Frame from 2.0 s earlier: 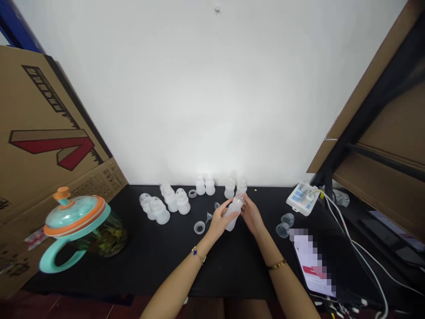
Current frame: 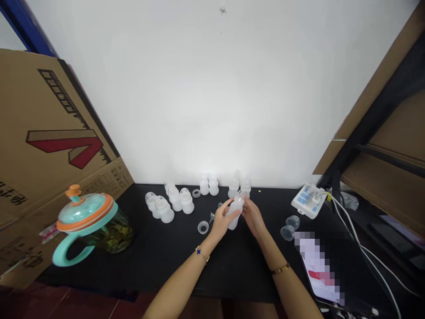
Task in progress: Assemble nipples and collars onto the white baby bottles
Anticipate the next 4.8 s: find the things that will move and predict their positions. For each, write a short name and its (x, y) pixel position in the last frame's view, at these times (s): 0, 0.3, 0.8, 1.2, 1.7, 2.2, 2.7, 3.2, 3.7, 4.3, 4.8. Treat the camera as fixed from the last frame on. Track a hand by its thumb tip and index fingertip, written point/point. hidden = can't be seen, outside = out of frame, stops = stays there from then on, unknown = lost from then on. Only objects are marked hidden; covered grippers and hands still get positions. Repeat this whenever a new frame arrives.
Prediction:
left hand: (240, 210)/(235, 198) (240, 210)/(236, 199) (239, 210)/(236, 199) (240, 210)/(235, 198) (240, 213)/(235, 198) (239, 212)/(233, 198) (231, 210)/(229, 200) (225, 213)/(229, 203) (227, 214)/(229, 205) stops
right hand: (245, 196)/(239, 196) (245, 196)/(239, 196) (245, 197)/(239, 196) (245, 198)/(239, 196) (245, 201)/(239, 197) (243, 202)/(239, 196) (240, 210)/(240, 198) (242, 213)/(239, 203) (241, 213)/(239, 206) (236, 215)/(239, 202) (234, 215)/(240, 203)

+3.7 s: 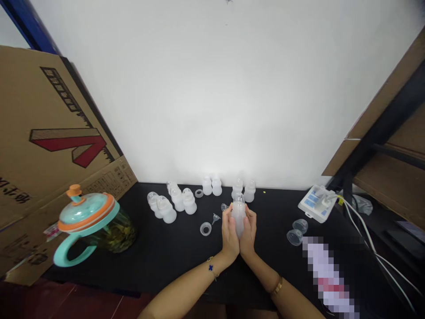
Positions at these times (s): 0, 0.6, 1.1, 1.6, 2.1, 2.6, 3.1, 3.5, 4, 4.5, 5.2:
left hand: (230, 217)/(232, 207) (232, 215)/(231, 203) (233, 216)/(232, 204) (233, 217)/(232, 205) (232, 219)/(232, 207) (232, 220)/(231, 206) (239, 222)/(232, 204) (246, 227)/(233, 206) stops
right hand: (244, 216)/(242, 208) (240, 218)/(243, 204) (238, 217)/(243, 205) (244, 217)/(243, 208) (244, 219)/(243, 210) (244, 223)/(244, 210) (244, 221)/(245, 205) (244, 225)/(246, 209) (243, 225)/(245, 209) (238, 225)/(246, 209) (236, 220)/(240, 208)

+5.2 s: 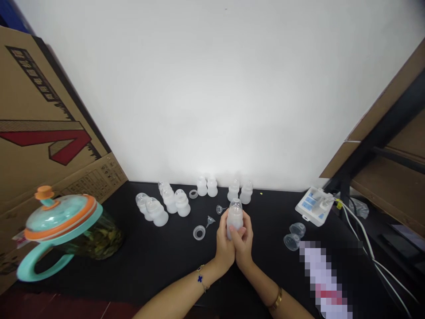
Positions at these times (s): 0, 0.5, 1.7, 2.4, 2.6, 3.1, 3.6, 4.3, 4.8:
left hand: (243, 228)/(231, 210) (242, 228)/(232, 210) (241, 224)/(229, 206) stops
right hand: (231, 224)/(236, 211) (232, 224)/(236, 213) (234, 220)/(239, 207) (234, 220)/(239, 208) (233, 220)/(239, 208) (234, 219)/(242, 204) (230, 219)/(239, 205) stops

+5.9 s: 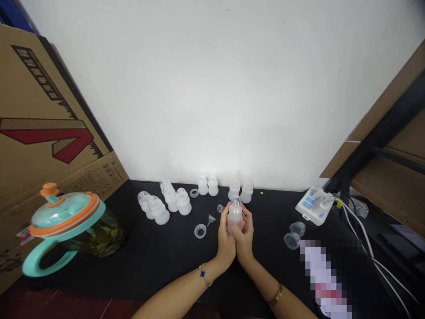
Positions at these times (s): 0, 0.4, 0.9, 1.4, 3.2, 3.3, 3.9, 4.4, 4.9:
white baby bottle with nipple: (235, 215) (235, 215) (235, 215) (235, 216) (236, 218) (236, 218) (231, 209) (262, 201) (263, 198)
left hand: (241, 220)/(230, 205) (241, 220)/(230, 204) (241, 221)/(230, 202) (241, 220)/(231, 204) (242, 222)/(235, 210) (242, 222)/(236, 210) (236, 215)/(226, 199) (233, 211)/(229, 199) (221, 211)/(223, 203)
right hand: (231, 219)/(239, 205) (232, 219)/(240, 206) (233, 219)/(241, 202) (233, 219)/(241, 204) (243, 208)/(235, 209) unknown

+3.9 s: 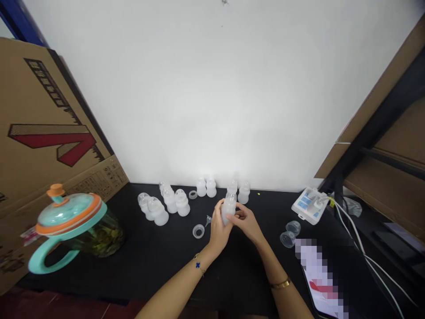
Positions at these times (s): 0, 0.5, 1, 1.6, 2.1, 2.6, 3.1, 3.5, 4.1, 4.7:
white baby bottle with nipple: (228, 209) (258, 201) (259, 198) stops
translucent collar ring: (198, 231) (198, 231) (198, 231) (198, 231) (198, 231) (202, 226) (205, 222) (208, 208) (221, 204) (228, 209)
clear silicone nipple: hidden hidden (220, 209) (228, 206) (239, 206) (237, 208) (235, 209) (234, 210) (226, 212) (229, 210)
left hand: (232, 215)/(224, 200) (230, 211)/(226, 200) (219, 212)/(221, 204) (229, 210)/(228, 204) (210, 204)/(205, 200) (212, 237)/(207, 219) (207, 229)/(207, 220) (209, 214)/(211, 205) (227, 209)/(225, 200) (232, 214)/(231, 204)
right hand: (229, 215)/(228, 204) (255, 198)/(262, 195) (256, 199)/(264, 193) (233, 205)/(230, 203) (241, 202)/(240, 201) (238, 205)/(239, 203) (235, 207)/(237, 204) (235, 208)/(237, 205) (230, 211)/(229, 208) (236, 205)/(230, 207)

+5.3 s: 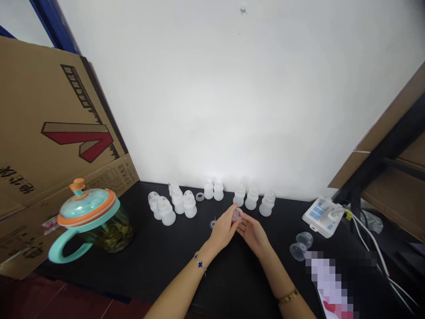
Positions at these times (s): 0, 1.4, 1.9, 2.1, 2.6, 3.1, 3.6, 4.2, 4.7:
left hand: (239, 220)/(239, 205) (238, 213)/(237, 207) (236, 212)/(236, 206) (236, 212)/(235, 206) (236, 213)/(235, 208) (237, 215)/(235, 210) (237, 216)/(231, 212) (236, 212)/(235, 208) (235, 210)/(237, 208)

